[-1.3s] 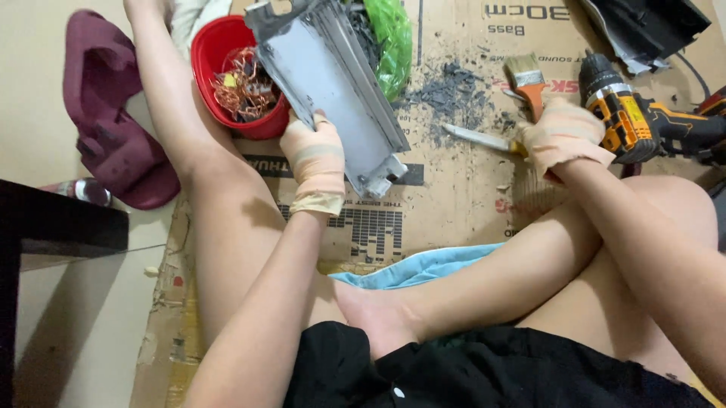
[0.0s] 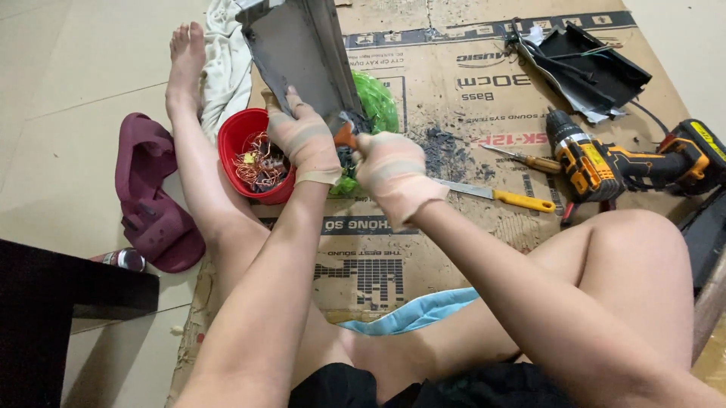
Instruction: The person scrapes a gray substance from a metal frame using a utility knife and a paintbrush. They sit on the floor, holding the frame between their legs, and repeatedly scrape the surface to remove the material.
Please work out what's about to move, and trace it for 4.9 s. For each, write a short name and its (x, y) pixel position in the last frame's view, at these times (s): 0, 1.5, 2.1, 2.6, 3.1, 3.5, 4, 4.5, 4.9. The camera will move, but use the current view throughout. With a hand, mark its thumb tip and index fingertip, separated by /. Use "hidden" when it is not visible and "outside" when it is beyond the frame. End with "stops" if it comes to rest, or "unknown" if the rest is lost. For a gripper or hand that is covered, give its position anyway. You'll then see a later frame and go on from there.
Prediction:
gray metal frame: (302, 59) (257, 83) (329, 123) (262, 82) (269, 93) (269, 104) (274, 95) (260, 107) (338, 189)
orange-handled paintbrush: (346, 136) (369, 115) (345, 102) (367, 136) (337, 128) (367, 148) (338, 168) (396, 134) (533, 134)
left hand: (289, 91)/(279, 92) (249, 101)/(233, 103) (318, 126)/(315, 130) (231, 85)/(238, 84) (251, 98)/(246, 100) (245, 109)/(238, 110) (251, 103)/(238, 103) (234, 116)/(225, 120) (295, 180)/(314, 197)
right hand: (364, 154)/(358, 144) (377, 147)/(373, 133) (350, 119)/(354, 114) (383, 155)/(390, 158) (356, 149)/(351, 131) (375, 162)/(371, 153) (351, 166)/(350, 165) (422, 148)/(408, 136) (528, 148)/(562, 117)

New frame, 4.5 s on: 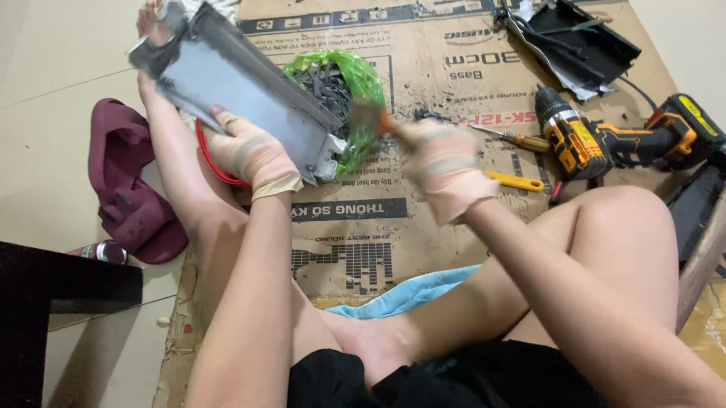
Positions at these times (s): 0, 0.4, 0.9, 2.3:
gray metal frame: (240, 95) (326, 179) (326, 196) (284, 184)
orange-handled paintbrush: (383, 122) (528, 119) (516, 121) (516, 121)
yellow-handled knife: (485, 177) (485, 177) (474, 169) (419, 205)
left hand: (213, 106)/(205, 109) (281, 172)/(302, 188) (294, 186)/(301, 199) (307, 210)/(304, 218)
right hand: (412, 136)/(398, 123) (523, 133)/(559, 100) (502, 186)/(502, 175) (405, 214)/(414, 208)

